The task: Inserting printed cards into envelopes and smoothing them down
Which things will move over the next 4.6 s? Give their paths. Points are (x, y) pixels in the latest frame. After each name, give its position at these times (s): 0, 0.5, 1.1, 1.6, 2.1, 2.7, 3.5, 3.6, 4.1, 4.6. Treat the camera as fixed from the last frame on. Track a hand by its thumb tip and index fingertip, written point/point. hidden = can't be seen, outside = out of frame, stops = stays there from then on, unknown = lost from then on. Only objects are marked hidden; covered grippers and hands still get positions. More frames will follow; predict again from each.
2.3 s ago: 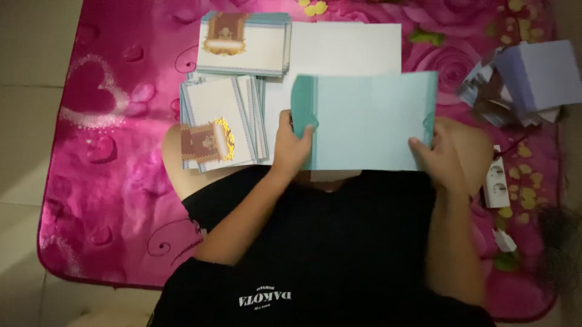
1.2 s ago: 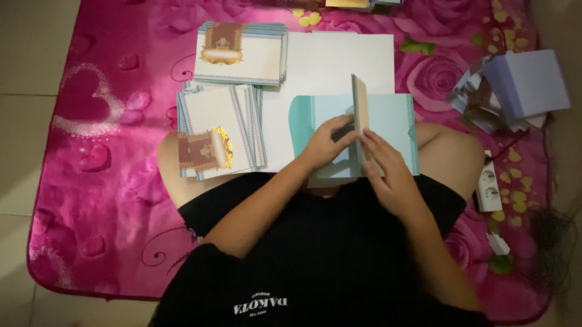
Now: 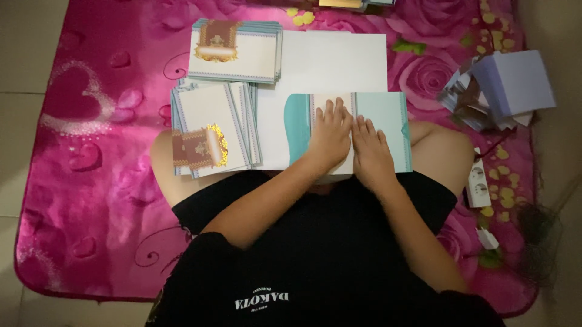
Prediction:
left hand: (345, 134)/(346, 110) (345, 130)/(348, 104) (347, 130)/(348, 105) (347, 130)/(348, 104) (347, 132)/(349, 105) (346, 132)/(347, 105) (345, 132)/(348, 106) (346, 131)/(349, 107) (349, 117)/(353, 96) (347, 116)/(348, 92)
right hand: (358, 147)/(353, 120) (361, 153)/(356, 129) (358, 150)/(356, 123) (358, 113)/(357, 89) (359, 130)/(358, 104) (359, 145)/(353, 120) (356, 136)/(354, 111) (358, 115)/(357, 91) (357, 153)/(357, 127) (360, 153)/(360, 128)

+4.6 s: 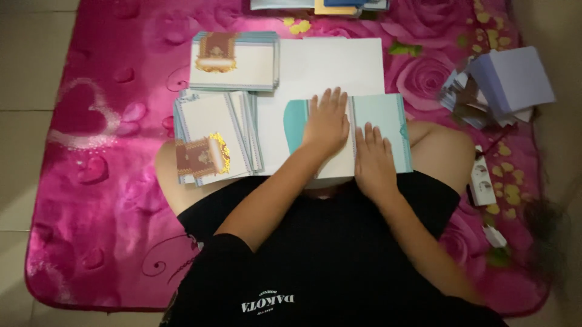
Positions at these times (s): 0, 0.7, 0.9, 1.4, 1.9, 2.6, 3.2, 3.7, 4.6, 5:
left hand: (345, 117)/(345, 94) (345, 115)/(344, 94) (345, 116)/(345, 94) (346, 115)/(346, 94) (345, 116)/(345, 95) (345, 113)/(345, 93) (348, 125)/(353, 103) (351, 120)/(355, 100) (350, 153)/(352, 128) (349, 128)/(349, 105)
right hand: (360, 154)/(358, 129) (358, 148)/(352, 124) (359, 152)/(353, 128) (359, 143)/(356, 119) (355, 113)/(357, 90) (357, 116)/(355, 90) (357, 127)/(356, 103) (362, 162)/(360, 135) (358, 147)/(357, 120) (358, 154)/(356, 129)

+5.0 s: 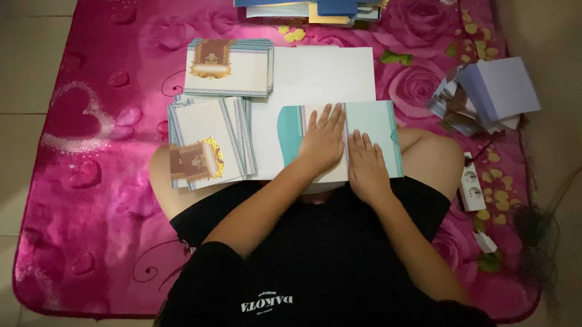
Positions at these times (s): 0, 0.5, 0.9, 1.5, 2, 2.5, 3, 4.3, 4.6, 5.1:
left hand: (343, 134)/(343, 112) (337, 137)/(339, 114) (336, 138)/(339, 115) (337, 139)/(344, 117) (347, 122)/(350, 105) (341, 129)/(345, 110) (342, 146)/(346, 126) (329, 155)/(337, 133) (330, 155)/(337, 132) (337, 152)/(348, 126)
right hand: (352, 160)/(350, 136) (353, 156)/(346, 133) (350, 132)/(349, 109) (349, 156)/(348, 131) (357, 171)/(355, 146) (350, 143)/(350, 120) (351, 138)/(351, 113) (357, 157)/(372, 138) (364, 151)/(360, 145) (349, 161)/(348, 165)

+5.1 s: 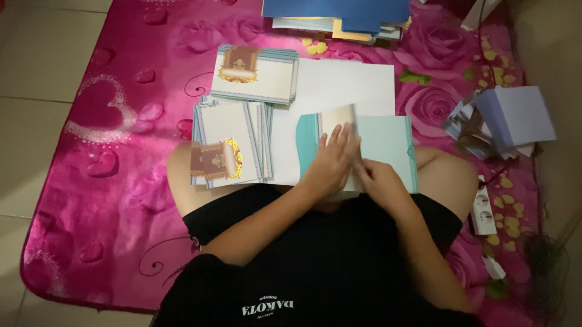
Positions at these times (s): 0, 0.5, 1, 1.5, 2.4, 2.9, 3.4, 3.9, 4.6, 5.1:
cream and teal folding invitation card: (336, 150) (366, 134) (333, 151) (326, 156) stops
left hand: (348, 159)/(361, 134) (325, 140)/(327, 141) (344, 144)/(344, 121) (337, 149)/(339, 126) (340, 155)/(336, 128) (342, 147)/(340, 125) (342, 156)/(346, 134) (341, 154)/(342, 130) (337, 151)/(339, 128) (336, 147)/(337, 124)
right hand: (357, 169)/(356, 173) (383, 168)/(411, 143) (359, 171)/(363, 150) (354, 165)/(343, 141) (357, 180)/(351, 155) (348, 152)/(344, 130) (349, 158)/(348, 135) (354, 176)/(349, 152) (349, 161)/(345, 137) (355, 177)/(350, 152)

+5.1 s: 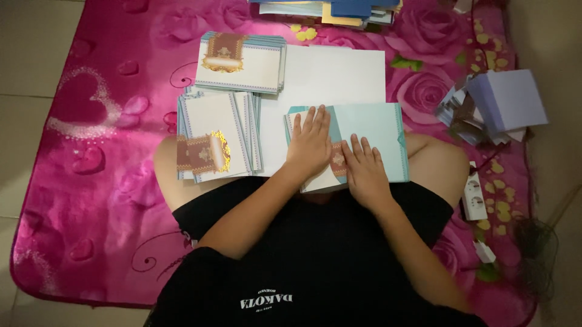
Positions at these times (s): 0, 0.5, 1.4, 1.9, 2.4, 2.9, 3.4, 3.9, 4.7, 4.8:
left hand: (328, 138)/(328, 114) (327, 136)/(332, 114) (334, 140)/(337, 116) (329, 146)/(330, 120) (328, 144)/(328, 125) (327, 146)/(325, 125) (321, 146)/(325, 129) (328, 142)/(341, 131) (329, 146)/(329, 119) (329, 145)/(329, 118)
right hand: (349, 168)/(343, 143) (346, 158)/(341, 133) (346, 157)/(342, 133) (349, 162)/(343, 138) (349, 158)/(342, 133) (338, 123)/(330, 103) (329, 178)/(343, 154) (359, 163)/(361, 133) (342, 160)/(333, 138) (341, 159)/(333, 135)

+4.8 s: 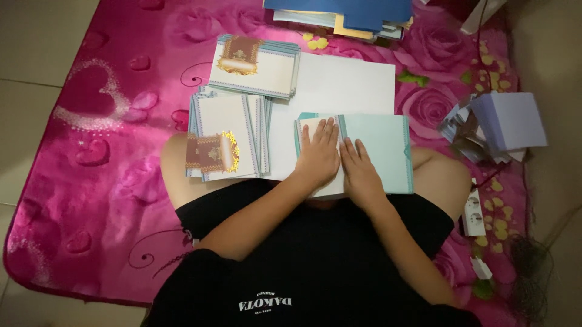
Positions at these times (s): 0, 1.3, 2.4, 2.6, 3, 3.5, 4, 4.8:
left hand: (335, 152)/(337, 127) (339, 150)/(339, 126) (336, 154)/(335, 124) (336, 153)/(334, 123) (336, 151)/(337, 122) (342, 141)/(344, 119) (340, 159)/(341, 134) (336, 153)/(337, 129)
right hand: (347, 167)/(341, 144) (343, 151)/(344, 128) (347, 162)/(347, 140) (343, 141)/(340, 118) (353, 178)/(346, 154) (351, 175)/(351, 152) (346, 148)/(346, 126) (344, 156)/(343, 135)

